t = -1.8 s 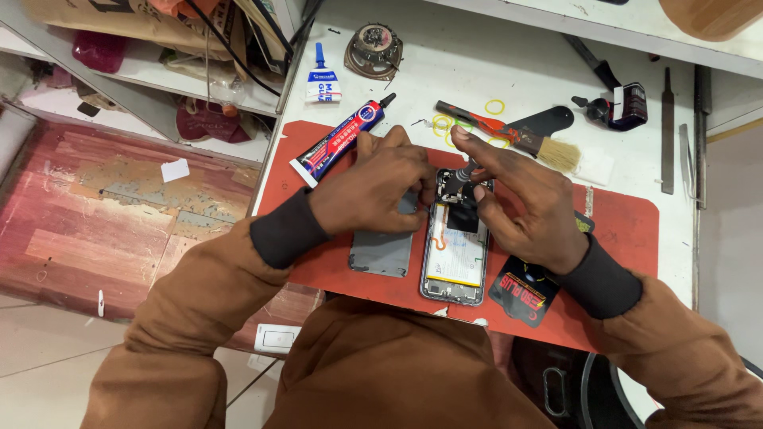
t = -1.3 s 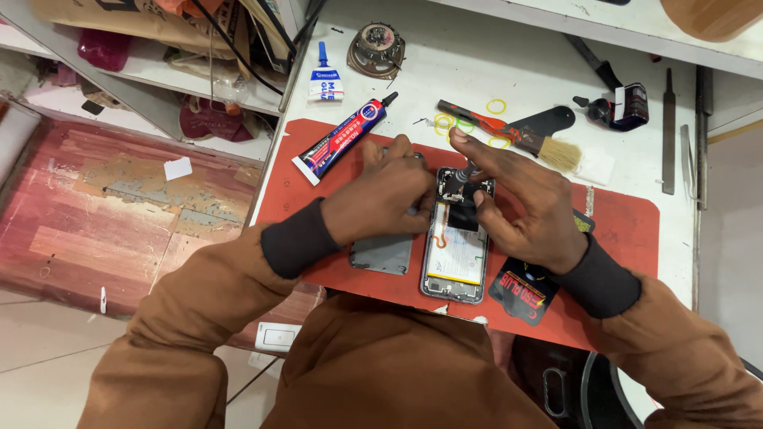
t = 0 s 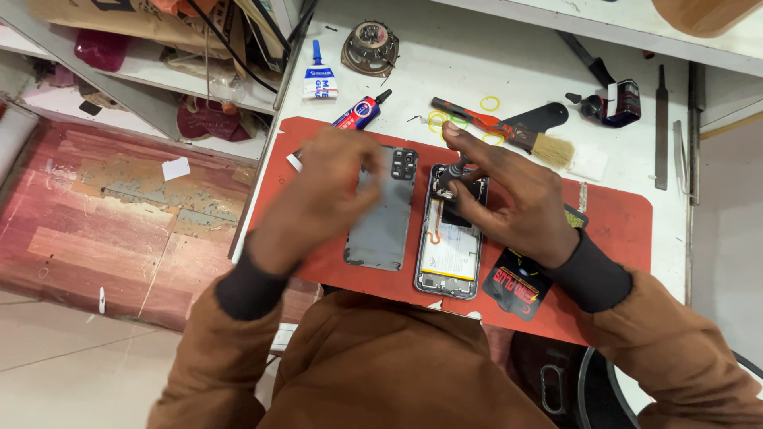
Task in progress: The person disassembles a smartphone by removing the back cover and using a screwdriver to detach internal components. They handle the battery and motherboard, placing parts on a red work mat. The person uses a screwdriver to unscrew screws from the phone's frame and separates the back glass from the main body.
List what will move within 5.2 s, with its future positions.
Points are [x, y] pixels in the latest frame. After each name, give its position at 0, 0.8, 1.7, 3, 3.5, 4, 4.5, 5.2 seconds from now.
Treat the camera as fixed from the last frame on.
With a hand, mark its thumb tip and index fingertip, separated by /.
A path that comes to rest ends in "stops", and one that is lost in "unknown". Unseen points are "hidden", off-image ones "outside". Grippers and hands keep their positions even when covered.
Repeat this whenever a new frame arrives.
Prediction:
small grey precision screwdriver: [458, 167] [449, 168] [453, 170] [458, 163] [467, 156] [507, 125] [528, 141] [516, 160]
left hand: [376, 184]/[375, 170] [146, 165]/[152, 155] [191, 151]/[181, 165] [413, 175]/[416, 162] [424, 204]/[417, 180] [400, 183]/[387, 176] [387, 207]/[372, 196] [386, 200]/[372, 194]
right hand: [454, 189]/[453, 133] [462, 175]/[448, 129] [479, 172]/[448, 133] [487, 166]/[456, 124] [457, 175]/[484, 111] [495, 134]/[512, 74] [523, 150]/[548, 85] [504, 173]/[518, 130]

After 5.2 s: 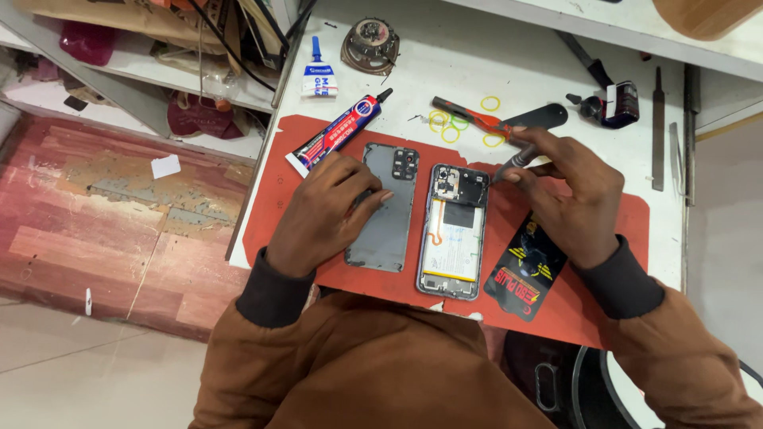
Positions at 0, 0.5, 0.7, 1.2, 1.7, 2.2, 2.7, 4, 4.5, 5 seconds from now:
small grey precision screwdriver: [519, 160] [513, 171] [517, 169] [516, 165] [516, 167] [517, 167] [515, 168] [536, 148] [521, 153] [520, 154]
left hand: [388, 198]/[374, 192] [383, 193]/[370, 188] [381, 191]/[368, 184] [380, 190]/[368, 184] [379, 185]/[366, 179] [366, 168]/[357, 172] [351, 169]/[360, 162] [387, 186]/[385, 175] [370, 194]/[367, 183] [375, 198]/[370, 190]
right hand: [507, 172]/[522, 129] [543, 172]/[517, 135] [544, 164]/[534, 129] [552, 177]/[539, 126] [543, 176]/[530, 128] [526, 177]/[530, 133] [550, 183]/[529, 132] [530, 157]/[558, 106] [531, 164]/[539, 113] [517, 161]/[534, 110]

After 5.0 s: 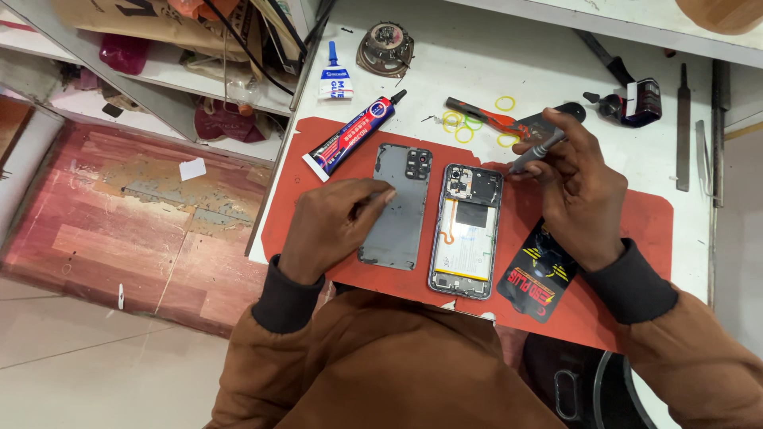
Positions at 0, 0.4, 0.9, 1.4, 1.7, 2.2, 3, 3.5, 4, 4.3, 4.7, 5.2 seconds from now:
left hand: [390, 197]/[384, 189] [383, 191]/[380, 181] [386, 189]/[380, 183] [387, 192]/[382, 188] [388, 194]/[384, 189] [386, 195]/[382, 189] [384, 194]/[379, 189] [385, 195]/[381, 190] [384, 194]/[379, 189] [382, 193]/[377, 189] [383, 193]/[377, 189] [407, 199]/[403, 190]
right hand: [533, 160]/[550, 108] [524, 164]/[544, 115] [518, 157]/[523, 125] [530, 155]/[532, 116] [532, 161]/[530, 134] [528, 164]/[531, 123] [554, 160]/[547, 109] [542, 159]/[545, 106] [545, 163]/[542, 111] [534, 165]/[547, 109] [551, 166]/[544, 108] [535, 159]/[547, 105]

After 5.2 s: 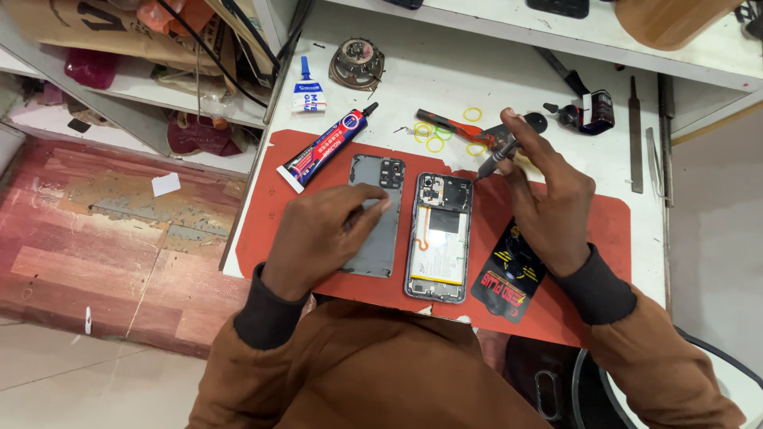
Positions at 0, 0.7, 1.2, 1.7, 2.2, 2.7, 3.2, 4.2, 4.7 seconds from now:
small grey precision screwdriver: [497, 156] [506, 159] [514, 160] [516, 143] [474, 137] [464, 138] [443, 145] [449, 142] [450, 148]
left hand: [384, 205]/[379, 196] [449, 194]/[448, 176] [463, 207]/[454, 183] [398, 206]/[376, 198] [383, 204]/[357, 205] [378, 206]/[359, 205] [375, 200]/[359, 201] stops
right hand: [502, 163]/[508, 112] [518, 175]/[517, 122] [509, 168]/[543, 115] [508, 152]/[538, 95] [471, 140]/[486, 87] [461, 145]/[475, 91] [431, 158]/[436, 116] [445, 151]/[443, 113] [475, 143]/[451, 106]

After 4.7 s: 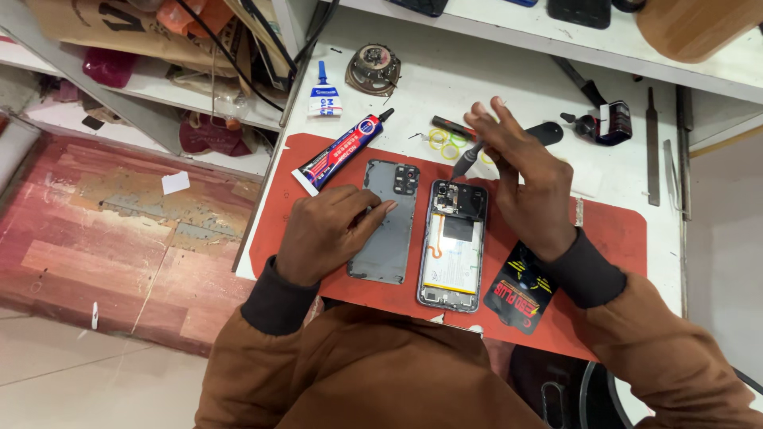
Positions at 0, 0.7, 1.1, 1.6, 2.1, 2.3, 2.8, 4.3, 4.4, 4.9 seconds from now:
right hand: [494, 154]/[472, 117] [487, 153]/[479, 111] [471, 165]/[479, 115] [475, 161]/[483, 112] [491, 165]/[474, 118] [462, 171]/[471, 120] [493, 154]/[477, 118] [456, 164]/[480, 109] [466, 158]/[480, 104] [468, 163]/[469, 111]

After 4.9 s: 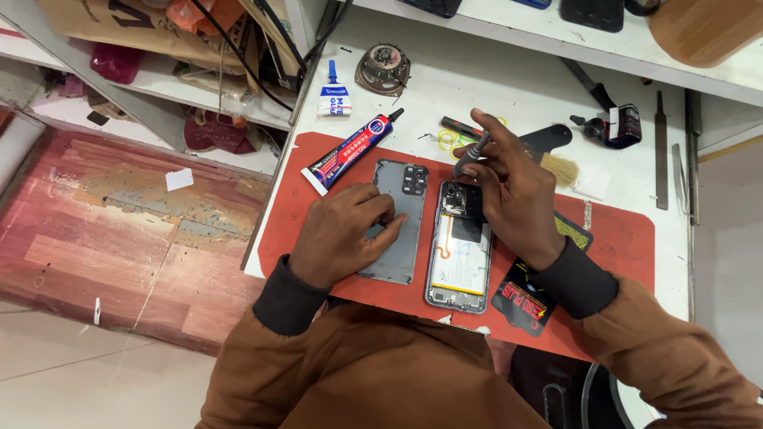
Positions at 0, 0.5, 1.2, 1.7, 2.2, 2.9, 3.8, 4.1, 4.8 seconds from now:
small grey precision screwdriver: [472, 153] [464, 150] [463, 165] [466, 162] [470, 161] [477, 152] [474, 159] stops
right hand: [475, 164]/[478, 112] [451, 160]/[457, 123] [497, 161]/[463, 124] [487, 167]/[474, 128] [486, 161]/[478, 126] [475, 165]/[484, 112] [477, 173]/[483, 125] [471, 166]/[484, 117] [485, 164]/[484, 120]

